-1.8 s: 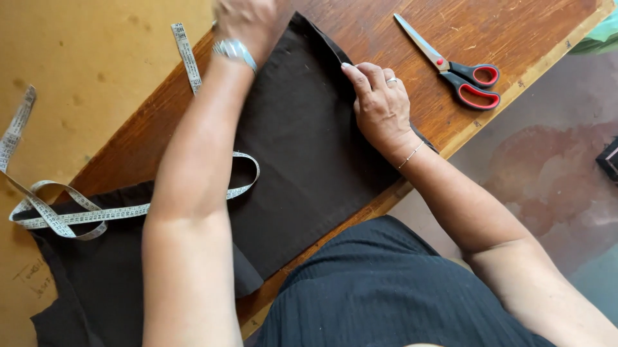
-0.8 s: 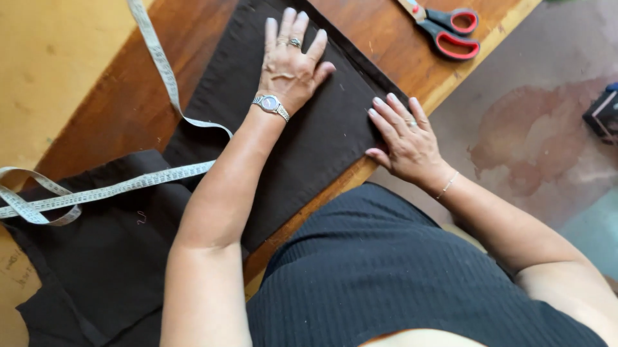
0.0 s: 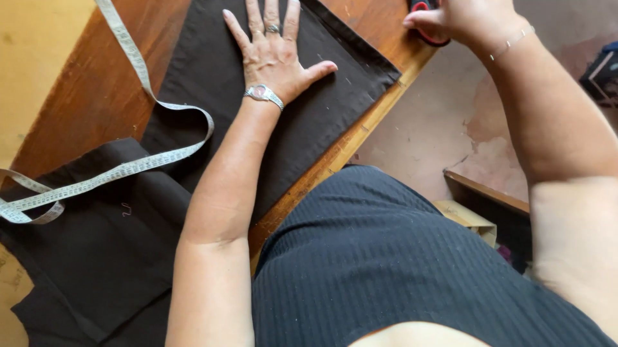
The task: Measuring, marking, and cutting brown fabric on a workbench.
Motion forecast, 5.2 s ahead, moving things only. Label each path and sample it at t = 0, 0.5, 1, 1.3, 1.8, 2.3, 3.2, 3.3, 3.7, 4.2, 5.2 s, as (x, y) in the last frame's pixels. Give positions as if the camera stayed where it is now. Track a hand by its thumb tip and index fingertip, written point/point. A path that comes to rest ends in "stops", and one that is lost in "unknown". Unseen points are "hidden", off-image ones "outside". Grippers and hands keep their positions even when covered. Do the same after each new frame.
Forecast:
red and black scissors: (433, 35) (454, 78) (455, 147) (456, 137) (421, 107) (422, 103) (421, 101) (419, 100) (418, 97) (416, 96) (397, 87)
left hand: (338, 66)/outside (340, 60)/outside (365, 86)/(321, 16) stops

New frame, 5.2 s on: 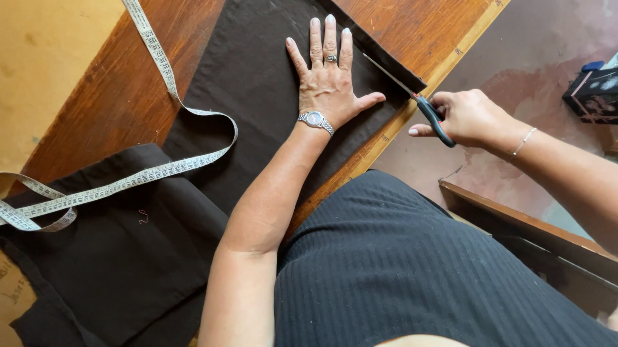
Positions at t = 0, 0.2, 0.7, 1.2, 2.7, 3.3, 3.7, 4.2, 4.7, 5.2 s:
red and black scissors: (418, 99) (422, 96) (411, 87) (403, 78) (365, 49) (353, 34) (338, 22) (323, 6) outside outside
left hand: (386, 95)/(346, 28) (385, 96)/(347, 29) (386, 96)/(339, 25) (335, 70)/(319, 10) (339, 71)/outside stops
right hand: (409, 132)/(440, 124) (416, 132)/(444, 121) (406, 123)/(428, 106) (397, 113)/(423, 102) (358, 85)/(384, 73) (351, 73)/(392, 57) (332, 62)/(375, 51) (319, 50)/(364, 31) (313, 40)/(343, 19) (315, 34)/(351, 9)

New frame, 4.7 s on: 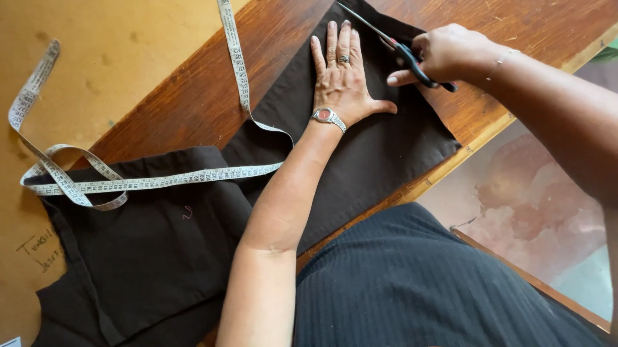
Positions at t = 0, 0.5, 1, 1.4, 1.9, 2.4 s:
red and black scissors: (397, 46) (397, 39) (390, 28) (387, 29) (379, 25) (378, 19)
dark brown fabric: (354, 149) (354, 149) (354, 149) (346, 136) stops
left hand: (399, 112)/(353, 28) (399, 112)/(353, 29) (401, 110)/(356, 27) (341, 4)/(343, 10) (345, 6)/(343, 14) (343, 12)/(345, 15)
right hand: (385, 82)/(413, 68) (387, 77)/(422, 61) (379, 66)/(415, 42) (380, 71)/(409, 48) (371, 66)/(401, 42) (374, 61)/(407, 41)

